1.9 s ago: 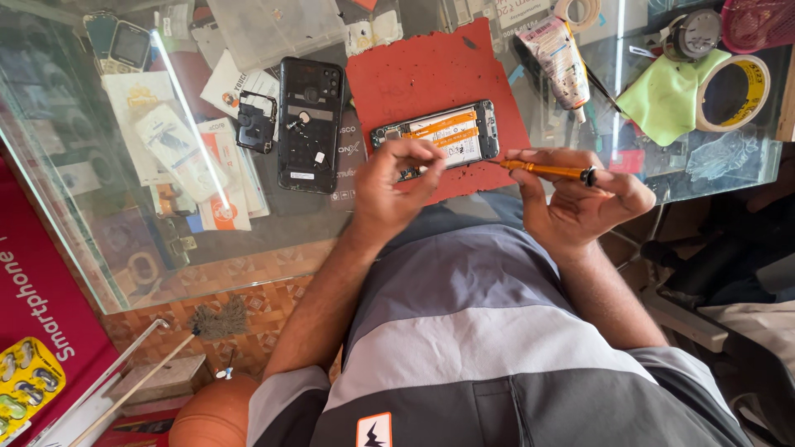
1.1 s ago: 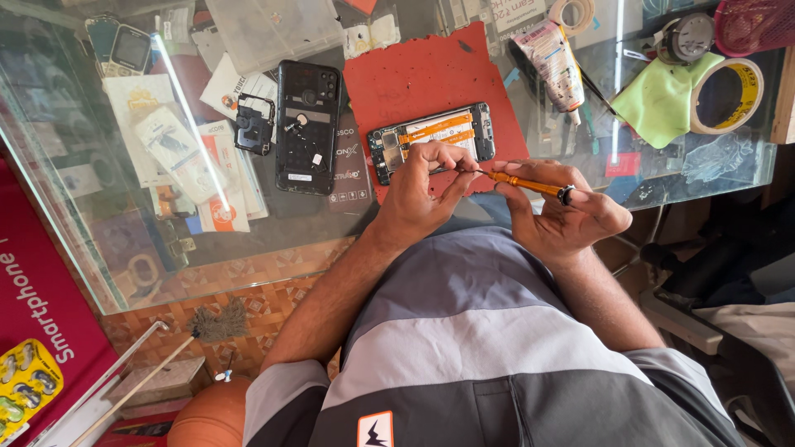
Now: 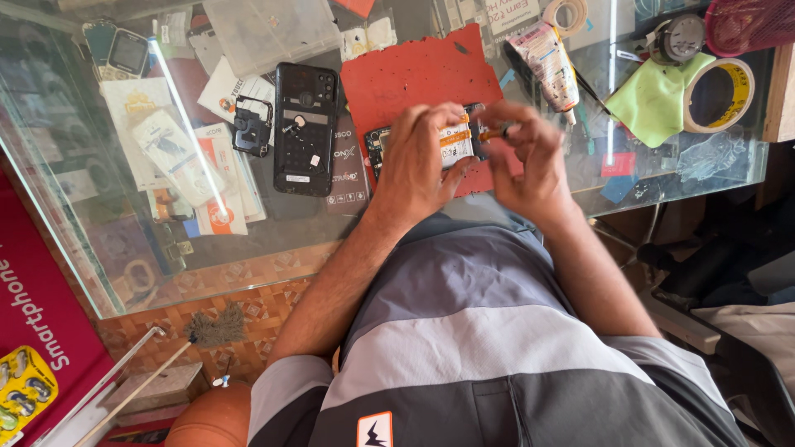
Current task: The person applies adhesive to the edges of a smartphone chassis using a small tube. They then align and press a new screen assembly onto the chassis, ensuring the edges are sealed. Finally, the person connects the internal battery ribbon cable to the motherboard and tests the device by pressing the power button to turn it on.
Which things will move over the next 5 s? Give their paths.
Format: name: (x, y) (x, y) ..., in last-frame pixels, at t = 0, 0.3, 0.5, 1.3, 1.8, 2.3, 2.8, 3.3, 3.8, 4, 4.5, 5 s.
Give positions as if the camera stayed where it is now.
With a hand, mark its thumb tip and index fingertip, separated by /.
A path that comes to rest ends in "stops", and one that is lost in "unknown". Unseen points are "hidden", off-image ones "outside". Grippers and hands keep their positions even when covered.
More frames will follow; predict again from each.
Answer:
smartphone with open back: (432, 142) (432, 142) (430, 143) (430, 142) (430, 141) (432, 140) (434, 145) (427, 120) (420, 126) (418, 134) (428, 154) (425, 159)
orange screwdriver: (496, 132) (495, 123) (496, 125) (503, 126) (496, 131) (501, 120) (499, 86) stops
left hand: (471, 160)/(453, 114) (477, 162)/(453, 97) (478, 161)/(453, 100) (478, 162)/(452, 102) (445, 134)/(421, 95) (397, 193)/(391, 150) (396, 180)/(386, 149) (349, 133)/(356, 91) (410, 116)/(390, 80) (424, 114)/(393, 75) (432, 133)/(401, 104) (439, 145)/(398, 116)
right hand: (488, 146)/(521, 134) (483, 140)/(520, 120) (480, 141)/(523, 119) (487, 141)/(527, 129) (477, 142)/(513, 133) (497, 121)/(522, 101) (469, 160)/(466, 123) (453, 141)/(453, 125) (463, 151)/(446, 143) (460, 165)/(449, 149) (463, 167)/(478, 152) (488, 163)/(486, 164)

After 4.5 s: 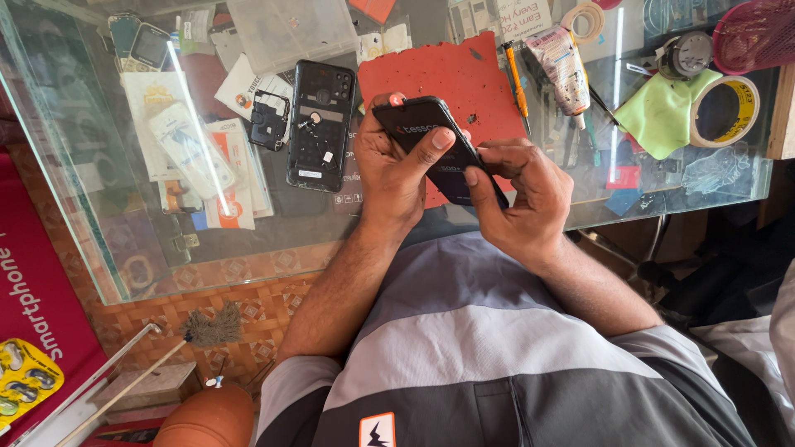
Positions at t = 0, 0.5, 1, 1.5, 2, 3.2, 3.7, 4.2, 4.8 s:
smartphone with open back: (439, 154) (436, 159) (436, 153) (429, 143) (449, 148) stops
left hand: (445, 132)/(415, 104) (451, 145)/(412, 116) (440, 119)/(423, 102) (433, 105)/(424, 94) (376, 105)/(429, 101) (398, 123)/(469, 114) (395, 127)/(442, 120) (403, 120)/(476, 115) (400, 123)/(465, 114)
right hand: (472, 167)/(488, 154) (497, 165)/(494, 166) (485, 181)/(477, 159) (465, 186)/(467, 135) (479, 162)/(477, 141) (488, 154)/(507, 105) (512, 167)/(515, 153) (511, 156)/(523, 134) (513, 164)/(509, 153)

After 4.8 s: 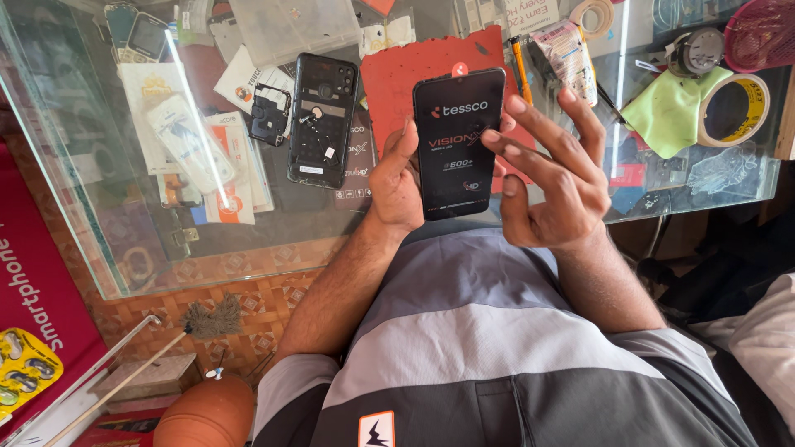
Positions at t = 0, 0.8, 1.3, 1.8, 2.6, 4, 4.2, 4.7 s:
smartphone with open back: (457, 144) (462, 142) (449, 141) (458, 140) (443, 131) (435, 129) (439, 129) (447, 133)
left hand: (402, 118)/(470, 110) (409, 126)/(471, 118) (397, 124)/(461, 115) (410, 127)/(465, 118) (386, 108)/(462, 90) (383, 112)/(453, 87) (386, 113)/(443, 93) (395, 121)/(437, 109)
right hand: (518, 162)/(514, 150) (464, 178)/(460, 147) (501, 161)/(509, 127) (464, 176)/(461, 146) (481, 190)/(472, 169) (496, 172)/(495, 141) (481, 183)/(477, 156) (464, 181)/(461, 155)

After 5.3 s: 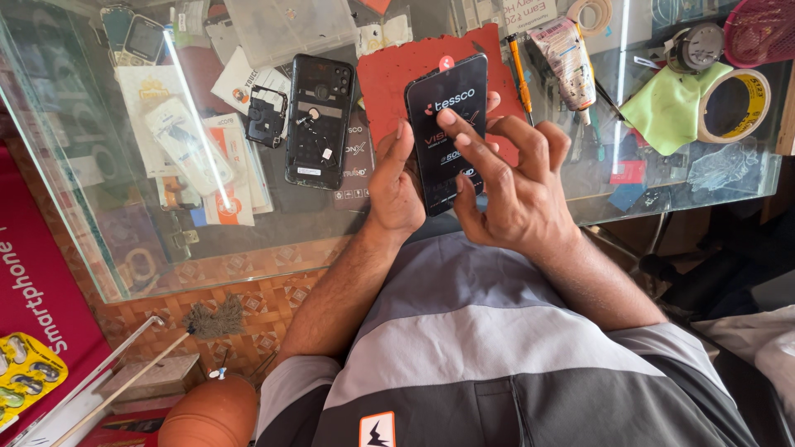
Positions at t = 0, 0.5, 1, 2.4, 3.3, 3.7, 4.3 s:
smartphone with open back: (447, 134) (443, 135) (458, 141) (435, 145) (446, 171) stops
left hand: (399, 124)/(440, 110) (389, 116)/(462, 93) (390, 129)/(440, 112) (448, 110)/(431, 97) (460, 137)/(444, 120) (461, 139)/(446, 122) (467, 150)/(440, 121)
right hand: (470, 170)/(465, 135) (501, 156)/(504, 126) (448, 184)/(440, 131) (487, 176)/(474, 154) (484, 170)/(486, 176) stops

